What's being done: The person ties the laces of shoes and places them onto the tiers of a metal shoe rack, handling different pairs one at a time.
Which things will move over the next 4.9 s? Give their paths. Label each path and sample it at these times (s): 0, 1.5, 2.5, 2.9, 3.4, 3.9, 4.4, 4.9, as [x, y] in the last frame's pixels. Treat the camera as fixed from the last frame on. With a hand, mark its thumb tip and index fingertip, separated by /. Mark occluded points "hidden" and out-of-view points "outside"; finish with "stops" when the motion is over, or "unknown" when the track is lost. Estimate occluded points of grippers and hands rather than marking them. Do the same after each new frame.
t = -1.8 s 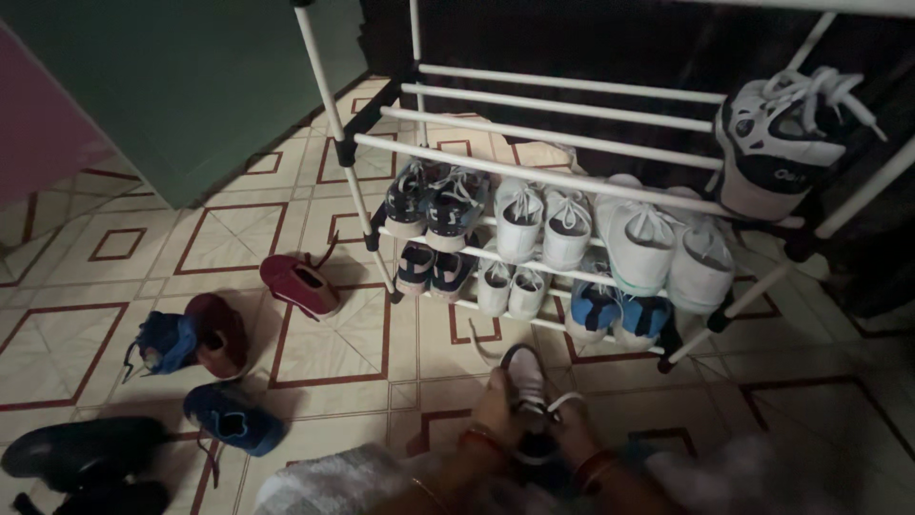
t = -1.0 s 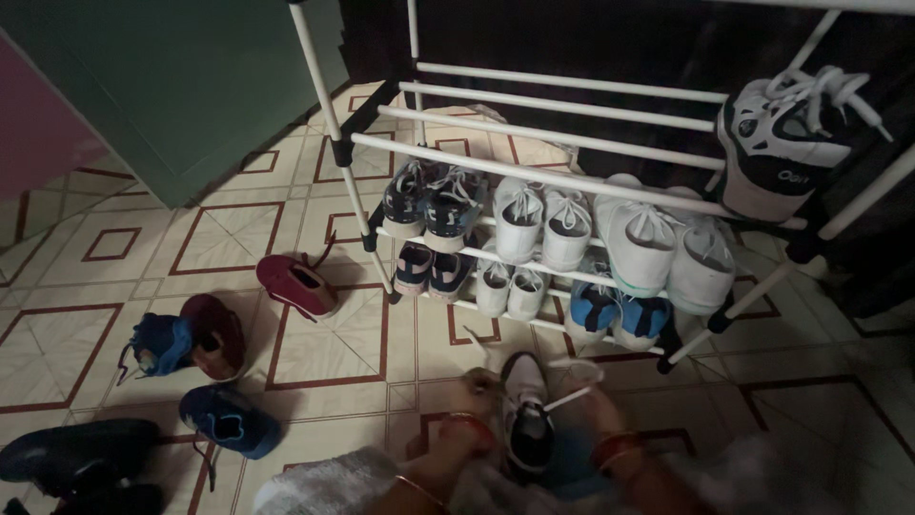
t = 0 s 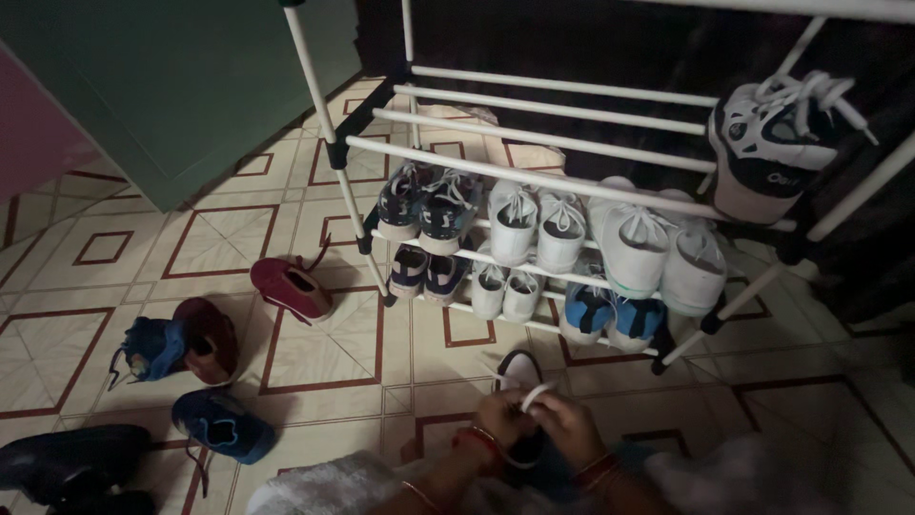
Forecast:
white and black sneaker: [522, 403] [520, 422] [523, 414] [518, 416] [517, 420] [523, 423] [530, 426] [539, 419]
left hand: [535, 423]/[538, 406] [499, 420]/[503, 410] [541, 430]/[543, 405] [528, 403]/[527, 412] [521, 411]/[530, 406] [522, 405]/[541, 390] [524, 415]/[542, 395] [526, 436]/[525, 417]
right hand: [537, 409]/[530, 401] [544, 412]/[544, 410] [530, 415]/[522, 403] [528, 414]/[527, 391] [540, 402]/[536, 404] [533, 406]/[525, 409] [540, 417]/[534, 408] [555, 386]/[552, 396]

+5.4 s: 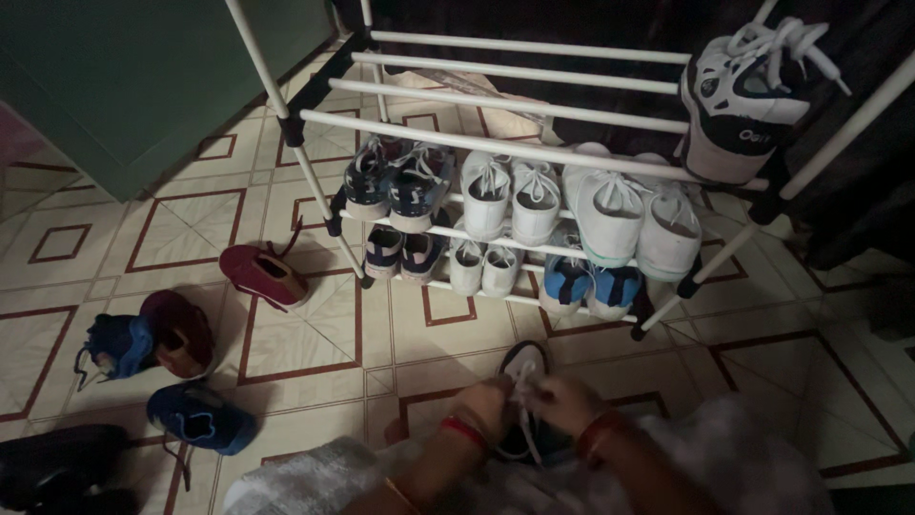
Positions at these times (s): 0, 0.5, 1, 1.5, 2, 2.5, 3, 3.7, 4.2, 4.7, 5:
white and black sneaker: [522, 399] [523, 399] [520, 397] [524, 397] [527, 402] [520, 394] [545, 324] [670, 101] [688, 99] [652, 109] [652, 109]
left hand: [513, 405]/[507, 395] [512, 406]/[501, 392] [524, 422]/[517, 388] [523, 419]/[523, 404] [516, 419]/[516, 401] [505, 433]/[506, 411] [524, 438]/[531, 400] [519, 383]/[525, 352] [513, 357]/[511, 343] [489, 402]/[492, 371] [456, 404]/[463, 381]
right hand: [526, 402]/[532, 393] [551, 428]/[551, 420] [517, 393]/[510, 388] [517, 365]/[525, 362] [538, 367]/[545, 354] [529, 380]/[537, 355] [546, 432]/[547, 388] [697, 186]/[723, 126] [712, 140]/[749, 66] [502, 398]/[498, 355] [503, 422]/[503, 391]

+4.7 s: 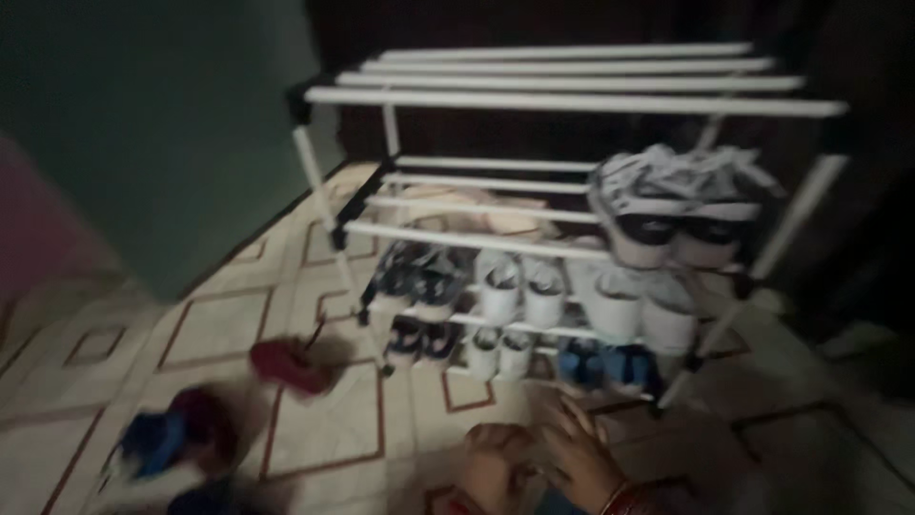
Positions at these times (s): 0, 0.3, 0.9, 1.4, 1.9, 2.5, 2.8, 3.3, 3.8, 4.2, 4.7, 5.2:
maroon sneaker: [290, 366] [290, 366] [293, 358] [340, 408] [514, 479] [513, 447] [514, 439] [515, 452] [520, 448] [518, 458] stops
left hand: [528, 470]/[528, 438] [496, 475]/[500, 451] [318, 394]/[318, 368] [390, 429]/[381, 430] [506, 463]/[512, 447] [545, 477]/[479, 424] [517, 448]/[475, 413] [500, 435]/[496, 465] [487, 422]/[491, 424] [504, 442]/[500, 446] [517, 450]/[522, 443] [521, 441]/[524, 454]
right hand: [541, 463]/[534, 421] [540, 497]/[536, 465] [531, 484]/[534, 458] [523, 475]/[528, 451] [522, 487]/[517, 458] [527, 474]/[521, 460] [533, 466]/[526, 461] [540, 451]/[533, 443] [556, 420]/[545, 423] [554, 433]/[540, 433] [529, 441]/[519, 437] [551, 418]/[540, 427]

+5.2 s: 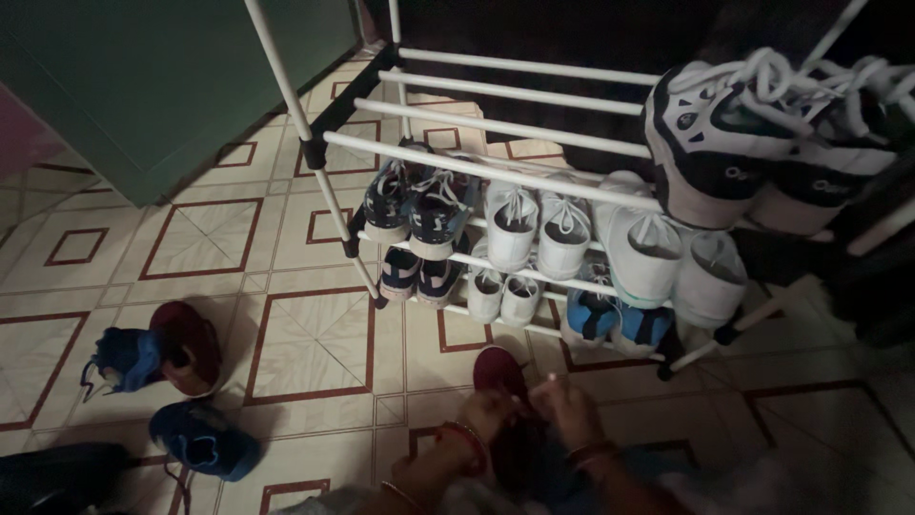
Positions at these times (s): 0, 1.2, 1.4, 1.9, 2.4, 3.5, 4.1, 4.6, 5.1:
left hand: [514, 401]/[516, 413] [492, 428]/[490, 413] [505, 395]/[513, 393] [506, 392]/[511, 396] [514, 413]/[521, 406] [513, 414]/[528, 401] [499, 419]/[506, 404] [499, 437]/[493, 428] [488, 468]/[491, 455]
right hand: [551, 382]/[537, 388] [543, 419]/[546, 424] [527, 410]/[529, 410] [536, 415]/[543, 416] [517, 418]/[527, 406] [519, 408]/[510, 404] [539, 412]/[541, 411] [527, 408]/[531, 412] [529, 406]/[542, 408]

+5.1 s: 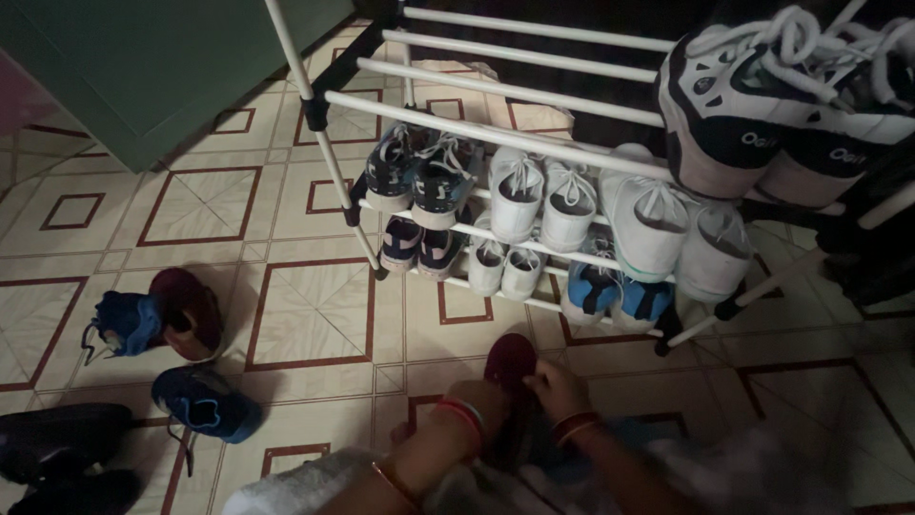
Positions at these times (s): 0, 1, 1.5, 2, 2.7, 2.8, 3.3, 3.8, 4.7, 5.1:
maroon sneaker: [509, 393] [513, 400] [518, 399] [521, 385] [634, 89] [633, 86] [632, 104] stops
maroon sneaker: [186, 313] [186, 313] [186, 313] [186, 313] [186, 313] [186, 313] [186, 313] [186, 313] [323, 343] [459, 387]
blue sneaker: [127, 322] [127, 322] [127, 322] [127, 322] [127, 322] [127, 322] [127, 322] [127, 322] [252, 359] [282, 364]
left hand: [485, 435]/[489, 423] [441, 399]/[440, 393] [443, 374]/[432, 370] [428, 352]/[425, 352] [437, 351]/[432, 345] [436, 351]/[432, 347] [425, 343]/[421, 344] [286, 298]/[286, 302] [369, 369]/[362, 364] [480, 433]/[492, 408]
right hand: [526, 379]/[539, 380] [517, 440]/[524, 431] [512, 431]/[525, 423] [557, 465]/[556, 424] [622, 163]/[650, 123] [627, 158]/[661, 126] [500, 343]/[500, 292] [495, 432]/[499, 405] [501, 401]/[505, 399] [493, 407]/[486, 406]

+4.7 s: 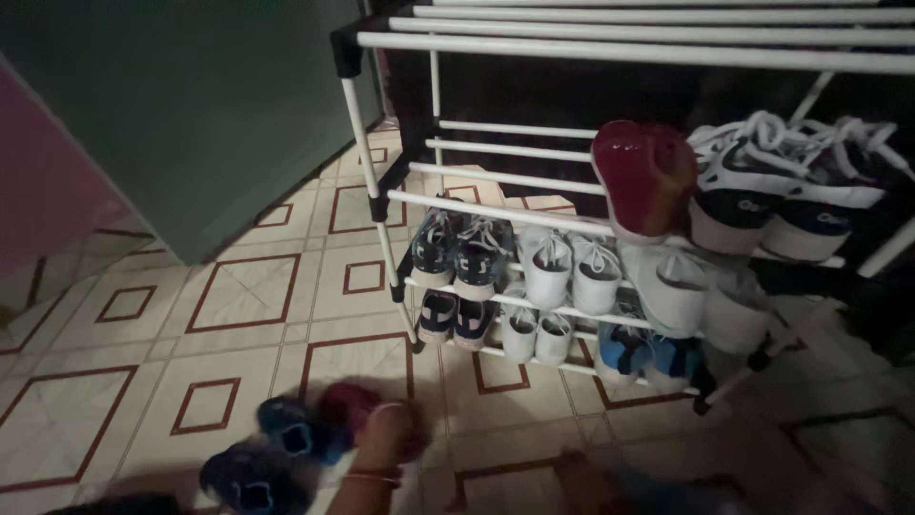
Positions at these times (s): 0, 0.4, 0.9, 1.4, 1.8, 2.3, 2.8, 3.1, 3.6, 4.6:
maroon sneaker: [363, 413] [506, 458] [525, 450] [537, 437] [528, 446] [538, 428] [514, 429] [525, 409] [516, 460] [531, 461]
blue sneaker: [302, 429] [330, 434] stops
left hand: [415, 435]/[407, 431] [537, 493]/[545, 467] [526, 478]/[510, 445] [536, 460]/[500, 396] [536, 462]/[539, 432] [506, 414]/[508, 402] [505, 388]/[506, 376] [517, 395]/[518, 376] [524, 405]/[522, 386] [526, 475]/[514, 440]
right hand: [550, 462]/[552, 460] [545, 467]/[536, 468] [532, 487]/[537, 444] [558, 461]/[551, 430] [558, 468]/[545, 452] [600, 394]/[589, 393] [546, 460]/[535, 436] [535, 459]/[541, 435] [561, 432]/[550, 421] [554, 476]/[555, 458]

